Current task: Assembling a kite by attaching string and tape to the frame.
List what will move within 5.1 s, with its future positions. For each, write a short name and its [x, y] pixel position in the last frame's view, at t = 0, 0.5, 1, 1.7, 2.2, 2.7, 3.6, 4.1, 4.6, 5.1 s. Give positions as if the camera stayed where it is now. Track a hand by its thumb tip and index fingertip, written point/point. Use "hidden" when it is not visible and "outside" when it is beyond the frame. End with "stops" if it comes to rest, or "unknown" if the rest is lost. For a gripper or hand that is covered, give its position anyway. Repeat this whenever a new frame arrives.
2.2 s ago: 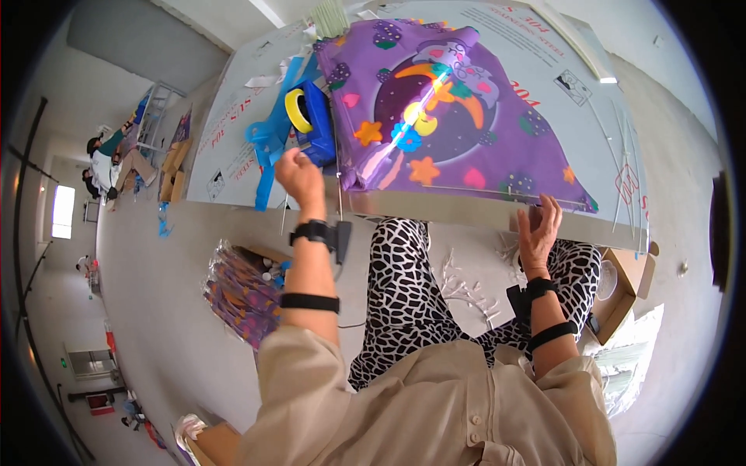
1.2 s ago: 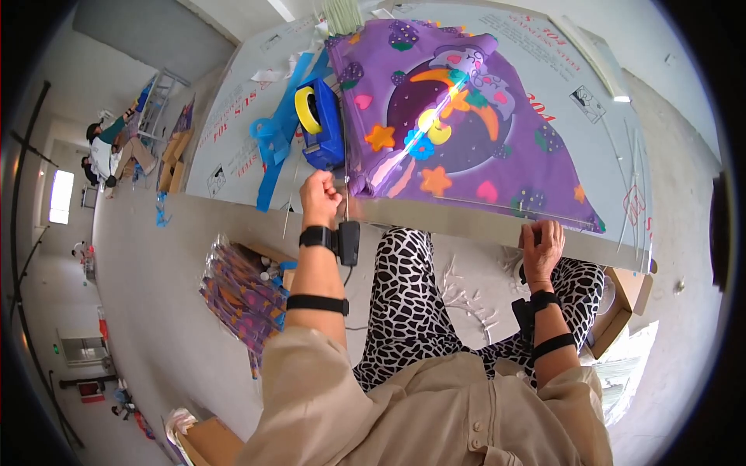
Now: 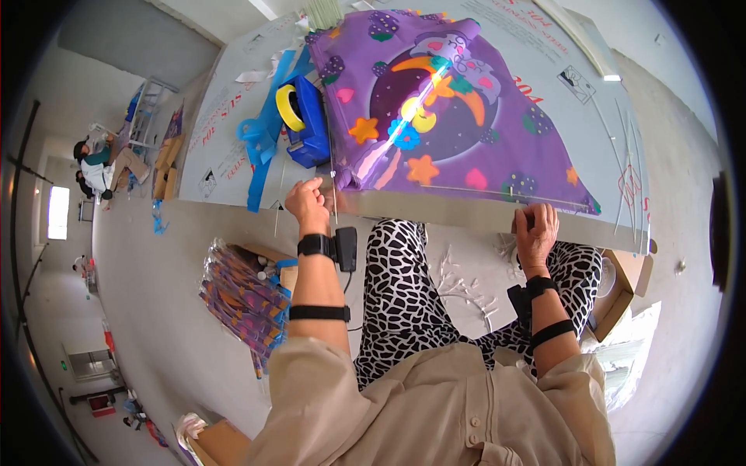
left hand: [316, 180]/[309, 178] [469, 182]/[461, 168] [505, 190]/[499, 178] [505, 186]/[502, 179] [499, 177]/[496, 150] [490, 191]/[494, 190] [494, 194]/[498, 193] [492, 198]/[494, 189] [502, 209]/[503, 180] [504, 219]/[501, 181]
right hand: [523, 212]/[531, 215] [542, 210]/[545, 210] [538, 201]/[539, 199] [522, 201]/[531, 197] [514, 199]/[528, 194] [514, 184]/[528, 187] [504, 197]/[529, 194] [503, 201]/[527, 194] [517, 203]/[532, 190] [506, 223]/[519, 187]

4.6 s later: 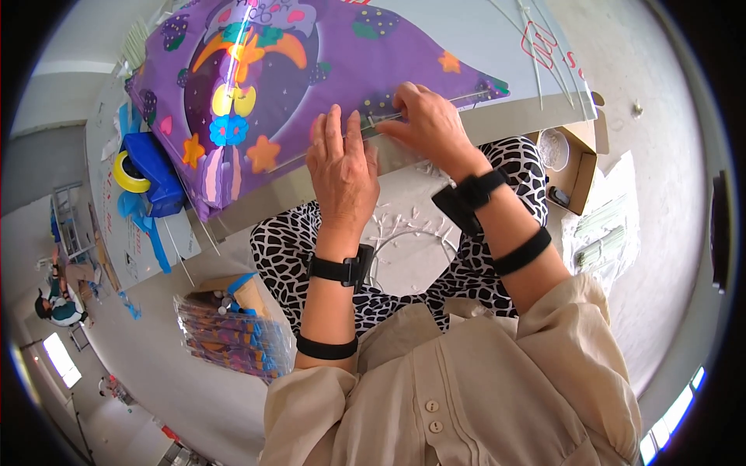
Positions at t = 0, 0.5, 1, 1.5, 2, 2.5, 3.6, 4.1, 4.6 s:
purple printed kite sheet: [251, 96] [251, 96] [250, 90] [250, 81] [252, 82] [247, 81] [246, 82] [240, 92] [240, 92]
thin white kite rod: hidden hidden hidden hidden hidden hidden [533, 30] [430, 78] [360, 107]
left hand: [372, 147]/[353, 115] [383, 154]/[356, 114] [323, 174]/[287, 146] [299, 170]/[283, 148] [298, 171]/[286, 149] [297, 169]/[286, 149] [177, 144]/[170, 144] [388, 174]/[387, 174] [268, 171]/[266, 167]
right hand: [388, 129]/[401, 104] [389, 157]/[382, 110] [495, 88]/[504, 83] [503, 71]/[504, 77] [492, 72]/[498, 82] [502, 64]/[505, 77] [532, 79]/[537, 83] [391, 156]/[394, 158] [400, 132]/[398, 125]

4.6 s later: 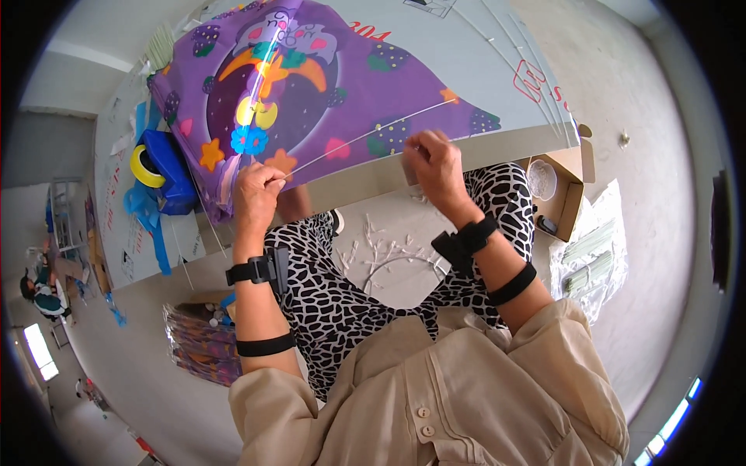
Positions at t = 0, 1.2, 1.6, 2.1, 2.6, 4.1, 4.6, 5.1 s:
thin white kite rod: [371, 132] [381, 147] [391, 146] [393, 145] [390, 145] [376, 150] stops
thin white stick with small fittings: [213, 231] [213, 231] [213, 231] [213, 231] [213, 231] [208, 216] [219, 264] [213, 256]
left hand: [283, 182]/[281, 178] [285, 182]/[283, 176] [294, 181]/[292, 177] [297, 181]/[297, 175] [297, 179]/[297, 175] [229, 225]/[239, 234] [294, 305]/[312, 313] [189, 257]/[196, 256]
right hand: [405, 156]/[404, 149] [393, 142]/[392, 142] [390, 145]/[390, 145] [389, 145]/[389, 146] [392, 144]/[391, 145] [319, 194]/[320, 190] [259, 271]/[263, 277] [263, 294]/[269, 301]

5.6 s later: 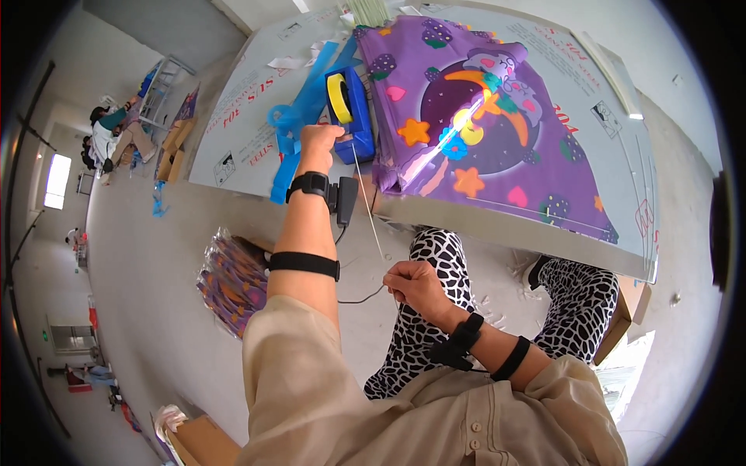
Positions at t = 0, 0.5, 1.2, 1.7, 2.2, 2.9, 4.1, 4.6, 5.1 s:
thin white stick with small fittings: [368, 210] [374, 229] [390, 208] [394, 161] [374, 190] stops
left hand: [343, 128]/[340, 130] [352, 195]/[345, 204] [384, 332]/[387, 337] [384, 348]/[382, 349] [385, 358]/[383, 356] [377, 365]/[373, 364] [440, 205]/[438, 207] [441, 191]/[439, 190] [445, 189]/[444, 187]
right hand: [385, 278]/[388, 287] [385, 270]/[387, 278] [397, 255]/[399, 263] [392, 148]/[397, 148] [353, 145]/[357, 148] [368, 158]/[369, 158] [608, 235]/[607, 238] stops

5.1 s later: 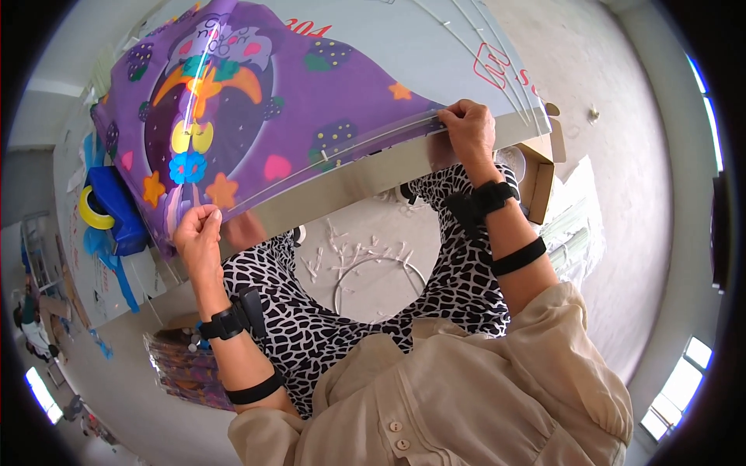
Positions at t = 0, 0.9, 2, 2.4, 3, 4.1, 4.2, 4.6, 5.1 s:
left hand: [216, 211]/[215, 208] [227, 207]/[225, 209] [227, 207]/[219, 209] [221, 209]/[212, 211] [274, 212]/[227, 196] [116, 241]/[116, 247] [124, 243]/[125, 252] [130, 240]/[132, 252] [124, 244]/[127, 251]
right hand: [443, 112]/[447, 116] [445, 110]/[452, 113] [443, 112]/[453, 114] [447, 113]/[454, 110] [379, 168]/[392, 115] unknown

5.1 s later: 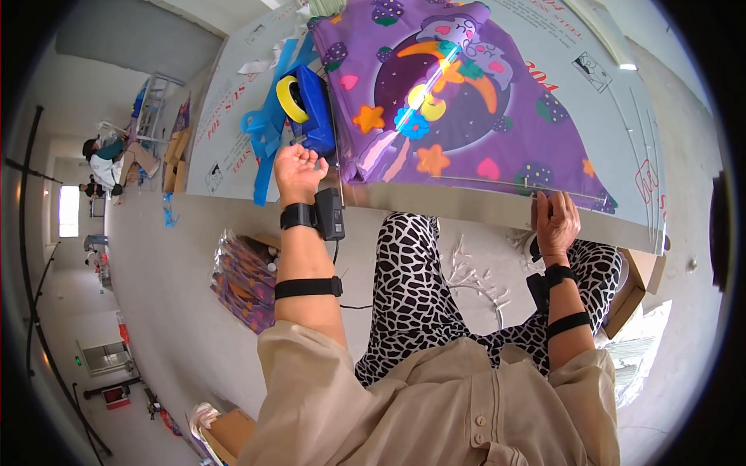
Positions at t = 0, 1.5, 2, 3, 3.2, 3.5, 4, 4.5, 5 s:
thin white kite rod: [526, 185] [526, 185] [526, 185] [542, 188] [542, 189] [538, 186] [532, 188] stops
left hand: [297, 144]/[297, 150] [296, 144]/[288, 147] [325, 163]/[314, 167] [517, 190]/[512, 170] [517, 190]/[511, 169] [519, 188]/[512, 169] [497, 168]/[496, 132] [502, 188]/[508, 184] [508, 181]/[507, 181]
right hand: [543, 194]/[553, 209] [544, 194]/[554, 208] [547, 195]/[555, 208] [556, 187]/[559, 187] [552, 187]/[556, 183] [537, 190]/[546, 185] [530, 187]/[545, 185] [531, 173]/[544, 181] [532, 175]/[544, 179]

